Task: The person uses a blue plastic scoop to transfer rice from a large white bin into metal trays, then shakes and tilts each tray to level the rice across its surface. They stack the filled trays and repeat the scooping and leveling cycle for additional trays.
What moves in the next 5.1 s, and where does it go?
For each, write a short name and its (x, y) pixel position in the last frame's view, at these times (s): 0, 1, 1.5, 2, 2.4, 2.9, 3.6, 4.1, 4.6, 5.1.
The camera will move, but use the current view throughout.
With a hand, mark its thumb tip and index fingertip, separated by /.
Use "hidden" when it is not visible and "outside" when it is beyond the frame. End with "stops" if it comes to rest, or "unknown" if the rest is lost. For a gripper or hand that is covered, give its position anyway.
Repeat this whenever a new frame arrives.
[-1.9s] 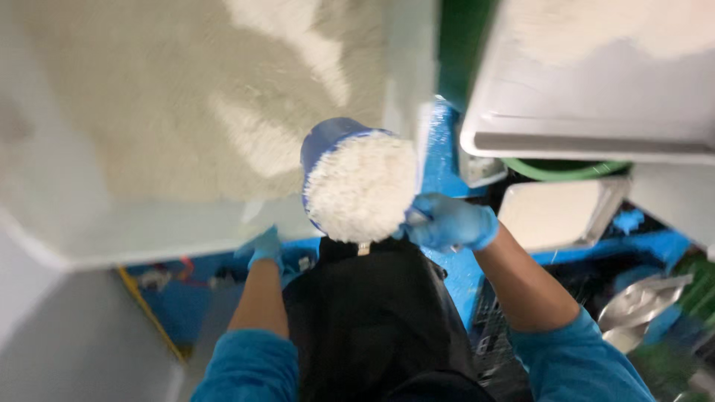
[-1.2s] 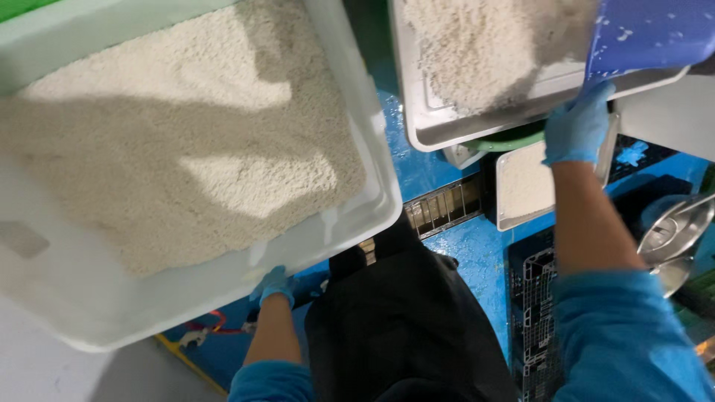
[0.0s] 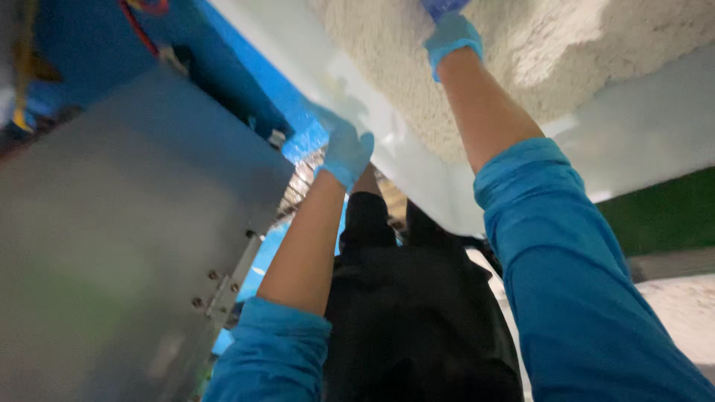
blue plastic scoop: (445, 7) (414, 48) outside outside (598, 140) (547, 30) stops
rectangular metal tray: (679, 313) (679, 313) (679, 313) (679, 313) (679, 313) (679, 313) outside outside (643, 346) (622, 397)
left hand: (383, 121)/(356, 106) (373, 114)/(343, 85) (371, 152)/(363, 121) (334, 145)/(324, 149) (338, 168)/(337, 156) (494, 191)/(495, 174) outside outside outside outside
right hand: (398, 43)/(423, 20) (435, 137)/(434, 124) (625, 379)/(621, 360) (688, 365)/outside (516, 211)/(550, 199) (502, 246)/(512, 234) (653, 344)/(651, 352) (666, 352)/(640, 351) (560, 381)/(535, 376) (502, 401)/(482, 389)

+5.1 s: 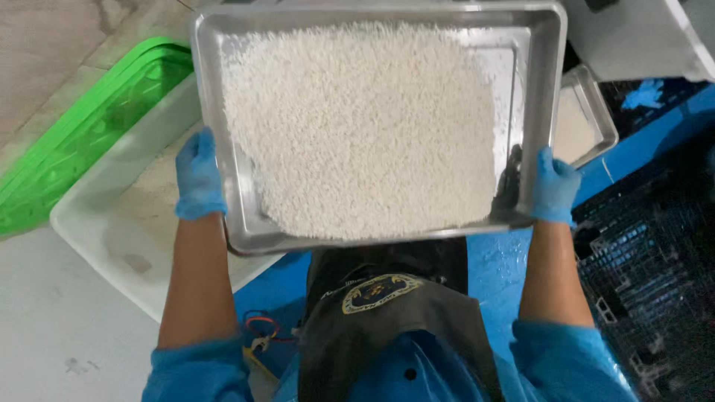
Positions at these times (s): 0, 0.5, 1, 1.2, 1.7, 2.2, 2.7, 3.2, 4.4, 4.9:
rectangular metal tray: (378, 123) (402, 161) (481, 201) (522, 198) (529, 161) (514, 162) (518, 165) (529, 161) stops
left hand: (206, 137)/(216, 142) (249, 131)/(249, 147) (373, 137)/(364, 152) (454, 139)/(437, 150) (494, 107)/(492, 106) (478, 126)/(475, 115) (479, 134)/(465, 139) (477, 132)/(471, 132) (454, 167)/(437, 168) (415, 235)/(411, 243)
right hand: (544, 157)/(540, 175) (559, 223)/(550, 231) (571, 278)/(561, 289) (569, 268)/(562, 273) (553, 227)/(548, 226) (527, 226)/(518, 226) (504, 204)/(508, 202) (556, 213)/(556, 214) (534, 222)/(553, 230) (461, 242)/(461, 232)

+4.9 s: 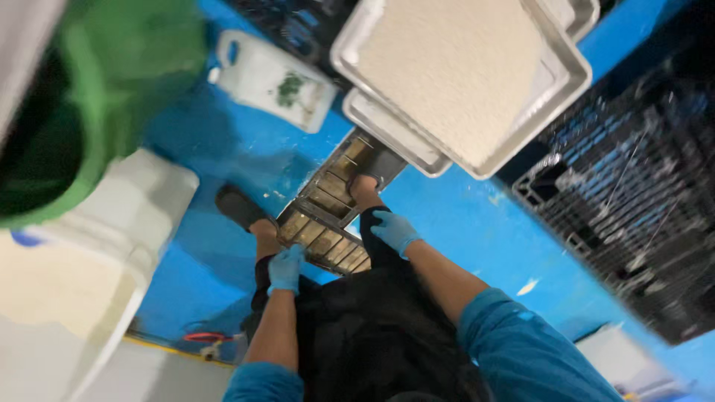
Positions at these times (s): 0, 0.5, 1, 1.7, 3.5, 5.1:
blue plastic scoop: (28, 238) (28, 238) (82, 201) (55, 242) (43, 291) outside
left hand: (301, 238)/(302, 246) (120, 352)/(150, 328) (95, 345)/(119, 337) (114, 337)/(137, 328) (115, 331)/(140, 327) outside
right hand: (372, 227)/(372, 208) (198, 277)/(199, 263) (49, 178)/(35, 173) (66, 239)/(68, 230) (74, 290)/(67, 290) outside

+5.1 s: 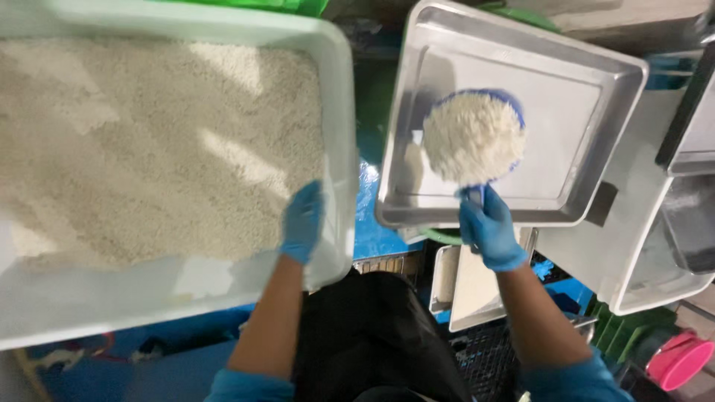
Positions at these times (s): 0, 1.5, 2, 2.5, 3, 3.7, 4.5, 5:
blue plastic scoop: (474, 136) hidden (223, 204) (220, 246) (361, 228) (569, 177) (198, 146) (177, 196)
left hand: (318, 193)/(315, 175) (118, 299)/(131, 304) (127, 312)/(147, 301) (117, 308)/(148, 296) (211, 283)/(215, 286) (212, 285)/(217, 286) (221, 268)/(192, 281) (219, 276)/(160, 309)

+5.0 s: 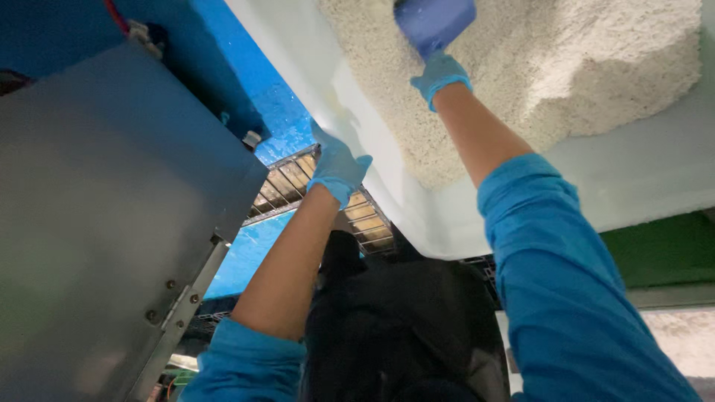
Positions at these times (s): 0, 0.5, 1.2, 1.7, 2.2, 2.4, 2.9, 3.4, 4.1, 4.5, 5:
blue plastic scoop: (433, 20) (413, 106) (569, 327) outside (701, 382) (530, 214) (548, 193) (548, 193) (548, 193) hidden hidden
rectangular metal tray: (679, 335) (679, 335) (679, 335) (679, 335) (679, 335) (679, 335) (679, 335) (674, 344) (655, 325) (589, 364) (536, 384)
left hand: (379, 146)/(305, 96) (375, 149)/(323, 95) (364, 172)/(344, 149) (364, 161)/(347, 145) (313, 167)/(290, 143) (296, 187)/(290, 166) (386, 209)/(381, 189) (641, 264)/(659, 248) (708, 247)/(701, 234) (700, 301)/(654, 276) (631, 319)/(573, 301)
right hand: (400, 70)/(432, 32) (429, 155)/(432, 140) (524, 386)/(506, 345) (588, 375)/(606, 389) (605, 357)/(651, 383) (481, 245)/(529, 250) (487, 271)/(492, 264) (581, 379)/(587, 390) (583, 365)/(577, 360) (527, 387)/(504, 383) outside/(450, 401)

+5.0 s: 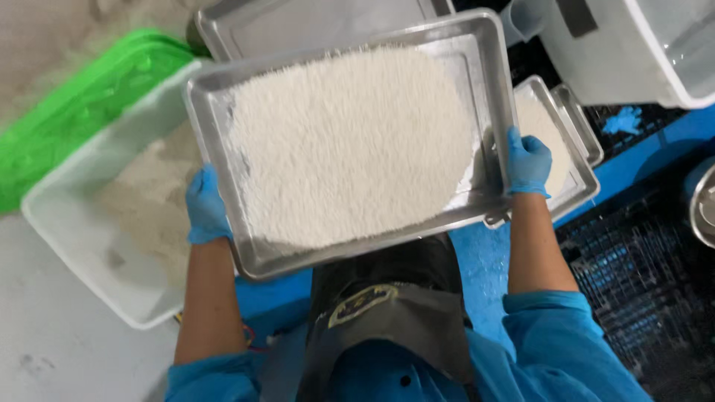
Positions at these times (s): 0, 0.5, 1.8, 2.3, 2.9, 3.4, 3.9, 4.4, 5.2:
rectangular metal tray: (355, 145) (372, 218) (539, 180) (524, 181) (533, 173) (529, 168) (525, 171) stops
left hand: (207, 179)/(217, 197) (216, 213)/(226, 224) (454, 202)/(459, 207) (453, 205)/(449, 209) (473, 200)/(466, 203) (478, 268)/(473, 274) (462, 292)/(457, 294) (449, 282)/(447, 288) (238, 256)/(230, 272)
right hand: (517, 144)/(518, 166) (540, 186)/(537, 203) (599, 173)/(607, 175) unknown

